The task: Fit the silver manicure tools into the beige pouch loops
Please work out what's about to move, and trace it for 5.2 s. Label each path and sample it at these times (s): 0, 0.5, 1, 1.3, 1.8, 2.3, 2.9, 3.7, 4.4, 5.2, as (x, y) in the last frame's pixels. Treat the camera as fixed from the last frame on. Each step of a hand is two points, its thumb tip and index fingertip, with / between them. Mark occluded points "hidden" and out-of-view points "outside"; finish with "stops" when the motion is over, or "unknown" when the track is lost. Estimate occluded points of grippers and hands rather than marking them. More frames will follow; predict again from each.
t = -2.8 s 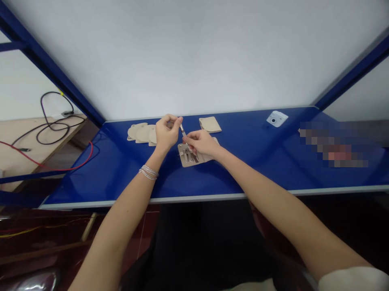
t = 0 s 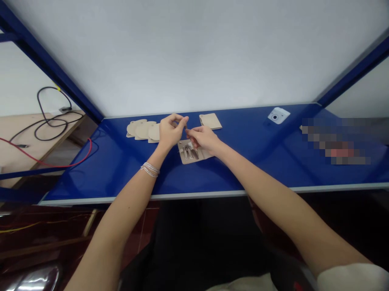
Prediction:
silver nail clipper: (186, 129) (184, 129) (184, 128) (183, 128) (184, 128) (184, 129) (183, 128) (183, 129) (184, 130) (197, 124)
left hand: (188, 117)/(185, 123) (183, 116)/(180, 121) (182, 115)/(181, 121) (182, 115)/(181, 121) (183, 114)/(180, 121) (184, 114)/(182, 122) (183, 114)/(183, 122) (183, 118)/(184, 126) (183, 119)/(183, 125) (197, 133)/(191, 139)
right hand: (184, 130)/(189, 138) (183, 133)/(187, 141) (184, 133)/(186, 141) (183, 133)/(186, 141) (181, 133)/(186, 141) (181, 133)/(186, 141) (181, 131)/(185, 141) (186, 121)/(184, 138) (186, 131)/(186, 138) (191, 123)/(192, 131)

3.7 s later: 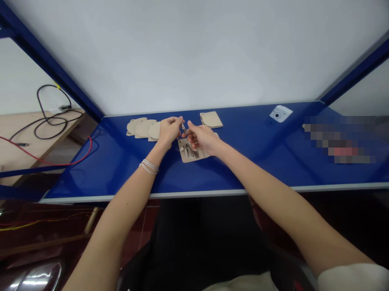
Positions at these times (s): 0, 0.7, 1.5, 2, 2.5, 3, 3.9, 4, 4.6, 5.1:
silver nail clipper: (183, 127) (184, 128) (198, 122) (198, 125) stops
left hand: (183, 116)/(184, 124) (183, 117)/(184, 124) (197, 132)/(192, 137) (196, 131)/(191, 138) (195, 131)/(190, 138) (193, 131)/(190, 138) (196, 132)/(191, 140) stops
right hand: (186, 120)/(184, 136) (186, 129)/(186, 136) (192, 122)/(193, 129) (194, 124)/(196, 133) (194, 124)/(194, 132) (194, 124)/(194, 132) (194, 124)/(195, 134) (194, 124)/(195, 134) stops

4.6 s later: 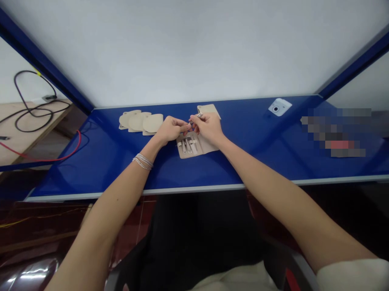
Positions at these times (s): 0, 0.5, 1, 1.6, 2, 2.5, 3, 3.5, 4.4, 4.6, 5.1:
silver nail clipper: (196, 118) (196, 119) (195, 118) (195, 119) (194, 118) (180, 118) (178, 126) (178, 126) (178, 126) (178, 126) (178, 122)
left hand: (193, 127)/(186, 135) (192, 127)/(185, 135) (192, 128)/(186, 135) (192, 128)/(185, 136) (191, 128)/(184, 135) (179, 109)/(175, 122) (181, 114)/(173, 125) (181, 114)/(174, 126) (180, 115)/(175, 126) (181, 116)/(174, 126) (180, 111)/(178, 122)
right hand: (191, 116)/(191, 124) (191, 117)/(191, 125) (190, 117)/(191, 125) (189, 117)/(190, 125) (189, 116)/(189, 125) (182, 121)/(187, 132) (174, 134)/(179, 144) (173, 133)/(177, 141) (173, 133)/(177, 141) (173, 133)/(177, 141) (178, 125)/(180, 135)

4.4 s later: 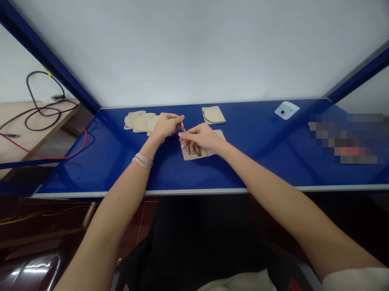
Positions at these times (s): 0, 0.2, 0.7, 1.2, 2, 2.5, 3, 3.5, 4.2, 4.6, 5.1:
silver nail clipper: (183, 128) (183, 128) (183, 124) (185, 125) (190, 122) (193, 121) (196, 120) (196, 121) (193, 116) stops
left hand: (185, 117)/(179, 127) (185, 117)/(179, 128) (185, 113)/(182, 123) (188, 117)/(186, 124) (190, 119)/(190, 123) (190, 123)/(192, 122) (195, 125)/(193, 126) (195, 126)/(192, 127) (192, 123)/(190, 126) (191, 122)/(189, 127) (187, 121)/(188, 125)
right hand: (178, 135)/(182, 143) (178, 135)/(181, 142) (183, 127)/(184, 136) (184, 126)/(185, 135) (190, 127)/(189, 129) (189, 125)/(193, 129) (196, 125)/(191, 122) (196, 123)/(190, 120) (202, 119)/(195, 119) (204, 118)/(197, 121) (201, 120)/(196, 123)

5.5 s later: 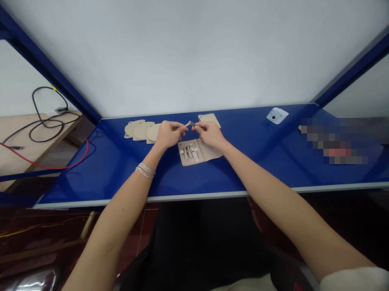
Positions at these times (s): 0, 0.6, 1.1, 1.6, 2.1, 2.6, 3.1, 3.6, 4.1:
silver nail clipper: (190, 124) (190, 124) (193, 126) (196, 135) (197, 131) (197, 133) (197, 133) (195, 131) (193, 128)
left hand: (185, 128)/(187, 132) (189, 127)/(189, 131) (193, 129)/(192, 133) (196, 138)/(194, 142) (195, 136)/(193, 142) (195, 136)/(192, 141) (195, 137)/(192, 141) (193, 135)/(190, 139) (192, 133)/(190, 137)
right hand: (195, 127)/(191, 131) (189, 130)/(188, 132) (192, 136)/(194, 134) (196, 146)/(198, 138) (193, 141)/(194, 133) (192, 139)/(196, 133) (191, 138)/(197, 133) (192, 140)/(195, 133) (193, 132)/(191, 128)

